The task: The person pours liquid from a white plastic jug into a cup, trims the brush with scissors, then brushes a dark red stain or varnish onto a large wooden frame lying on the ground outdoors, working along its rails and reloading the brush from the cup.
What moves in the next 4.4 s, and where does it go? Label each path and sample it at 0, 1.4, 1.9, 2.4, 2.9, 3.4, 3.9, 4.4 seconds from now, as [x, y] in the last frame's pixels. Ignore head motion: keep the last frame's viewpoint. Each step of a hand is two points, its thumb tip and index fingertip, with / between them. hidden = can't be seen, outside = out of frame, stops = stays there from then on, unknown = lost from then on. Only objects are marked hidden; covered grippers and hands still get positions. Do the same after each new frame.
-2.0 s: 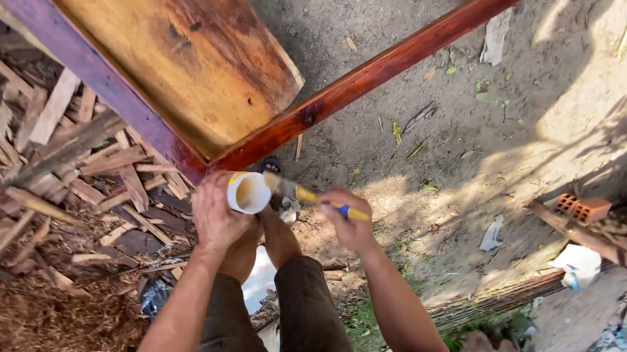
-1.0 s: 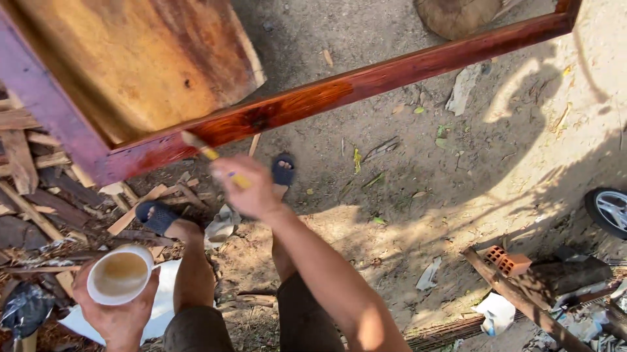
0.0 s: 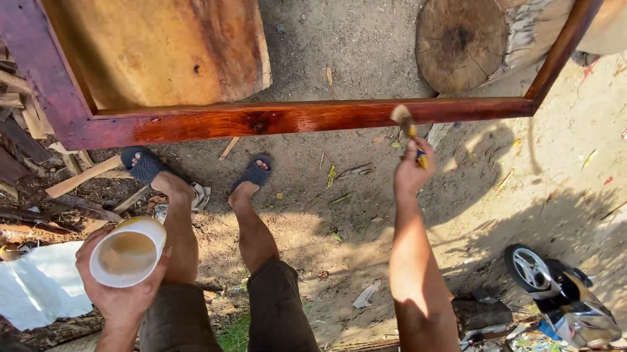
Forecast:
white plastic cup with yellow label: [128, 252] outside outside outside outside [49, 212] [76, 193] [79, 195]
paintbrush with yellow and blue handle: [411, 135] [92, 186] [251, 142] [272, 126] [164, 92] [274, 92] [205, 80] [254, 85]
left hand: [166, 257]/[103, 242] [34, 276]/outside [23, 279]/outside outside outside [114, 204]/[6, 197] [146, 188]/[44, 178] [147, 186]/[47, 178]
right hand: [404, 139]/[406, 136] [106, 202]/[99, 203] [245, 155]/[246, 151] [270, 126]/[269, 125] [158, 76]/[164, 85] [277, 78]/[277, 85] [206, 64]/[227, 88] [255, 79]/[273, 94]

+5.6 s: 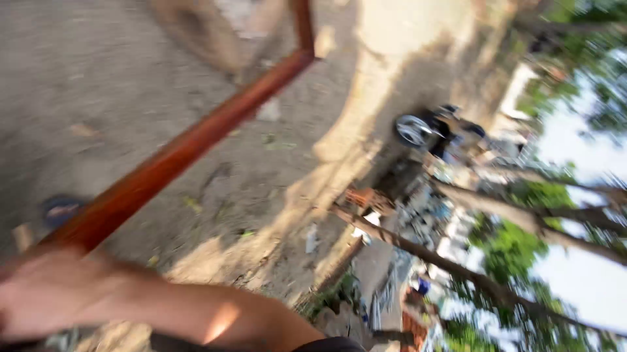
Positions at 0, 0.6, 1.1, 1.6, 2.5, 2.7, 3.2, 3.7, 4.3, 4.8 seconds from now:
paintbrush with yellow and blue handle: hidden [170, 215] [30, 289] outside outside outside outside outside outside [204, 236]
right hand: [70, 263]/[70, 256] [158, 243]/[158, 232] [33, 288]/[18, 294] outside outside outside outside outside outside [191, 238]/[193, 236]

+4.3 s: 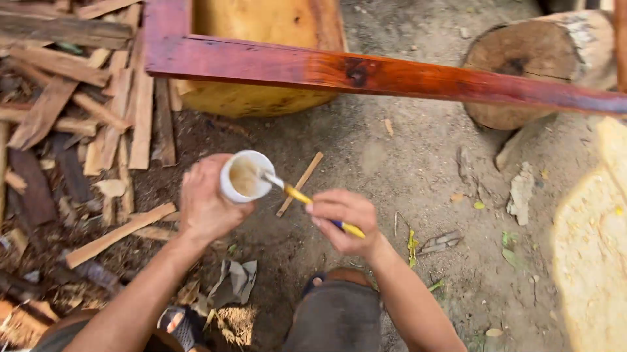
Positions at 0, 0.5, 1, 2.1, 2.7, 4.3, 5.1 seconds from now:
white plastic cup with yellow label: [247, 176] [114, 197] [79, 205] [26, 201] [17, 197] hidden [544, 77]
paintbrush with yellow and blue handle: [307, 200] [482, 149] [322, 128] [190, 164] [421, 141] [532, 143] [612, 66]
left hand: [249, 204]/[229, 156] [152, 223]/[135, 198] [114, 226]/[105, 217] [77, 218]/[10, 186] [76, 214]/[5, 183] unknown
right hand: [317, 212]/[316, 204] [464, 149]/[470, 143] [322, 154]/[323, 150] [203, 181]/[195, 180] [409, 147]/[410, 143] [512, 148]/[515, 144] [612, 75]/[617, 67]

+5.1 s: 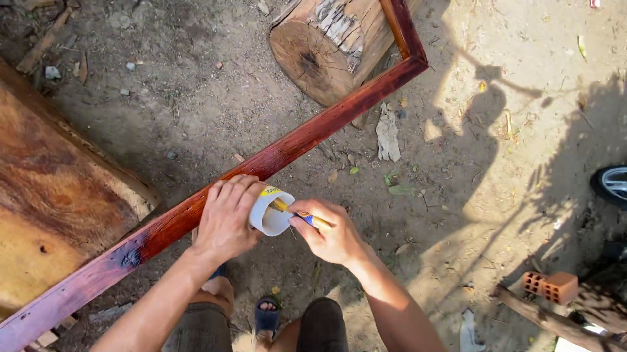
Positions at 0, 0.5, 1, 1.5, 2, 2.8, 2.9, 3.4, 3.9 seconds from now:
white plastic cup with yellow label: [271, 210] [196, 212] [188, 235] [261, 195] [280, 189] [285, 194] [283, 195] [266, 212] [211, 254]
paintbrush with yellow and blue handle: [297, 213] [291, 188] [397, 95] [335, 130] [371, 101] [387, 115] [414, 92] [346, 125] [420, 94]
left hand: [260, 224]/[262, 183] [197, 234]/[177, 192] [207, 242]/[168, 214] [292, 202]/[244, 183] [305, 200]/[262, 180] [308, 201]/[262, 183] [308, 201]/[262, 184] [296, 212]/[243, 203] [249, 253]/[189, 243]
right hand: [298, 223]/[299, 215] [303, 195]/[299, 189] [391, 107]/[391, 105] [342, 138]/[339, 136] [381, 113]/[380, 113] [398, 123]/[396, 120] [420, 101]/[420, 98] [350, 139]/[351, 138] [420, 105]/[422, 99]

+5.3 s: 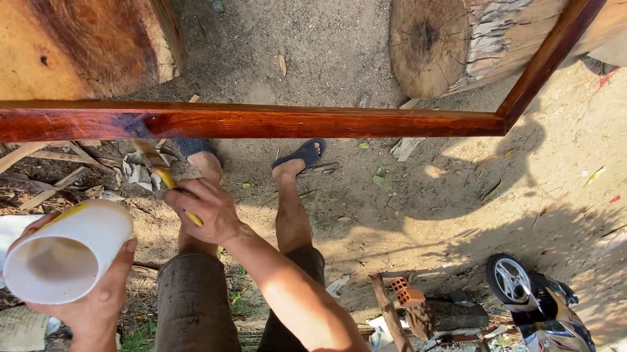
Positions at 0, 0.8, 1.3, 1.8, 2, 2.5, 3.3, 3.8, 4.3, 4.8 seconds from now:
white plastic cup with yellow label: [69, 251] hidden hidden [241, 141] [257, 123] [254, 119] [234, 112] [193, 135] [156, 169] [103, 210]
paintbrush with yellow and blue handle: [168, 181] [432, 149] [480, 135] [505, 104] [525, 98] [495, 103] [413, 102] [344, 103] [408, 99] [230, 88]
right hand: [180, 197]/[177, 195] [419, 163]/[420, 163] [482, 134]/[481, 131] [505, 108]/[501, 105] [513, 101]/[509, 99] [506, 94]/[496, 92] [419, 88]/[413, 93] [355, 116]/[353, 118] [410, 84]/[406, 89] [224, 87]/[228, 90]

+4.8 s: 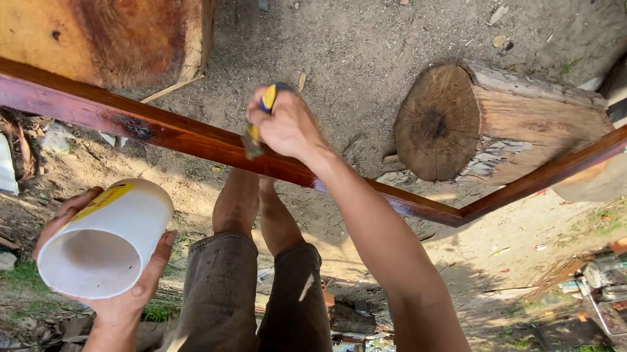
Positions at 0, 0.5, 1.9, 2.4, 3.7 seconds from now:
white plastic cup with yellow label: [105, 239] [102, 247] [227, 294] [253, 226] [317, 195]
paintbrush with yellow and blue handle: [260, 121] [384, 158] [467, 248] [359, 221] [325, 233]
left hand: [167, 233]/[73, 219] [164, 238]/[68, 229] [255, 289]/[216, 286] [266, 225]/[252, 221] [312, 190]/[322, 193]
right hand: [255, 118]/[257, 122] [380, 145]/[377, 153] [464, 246]/[464, 245] [353, 227]/[355, 227] [321, 233]/[323, 237]

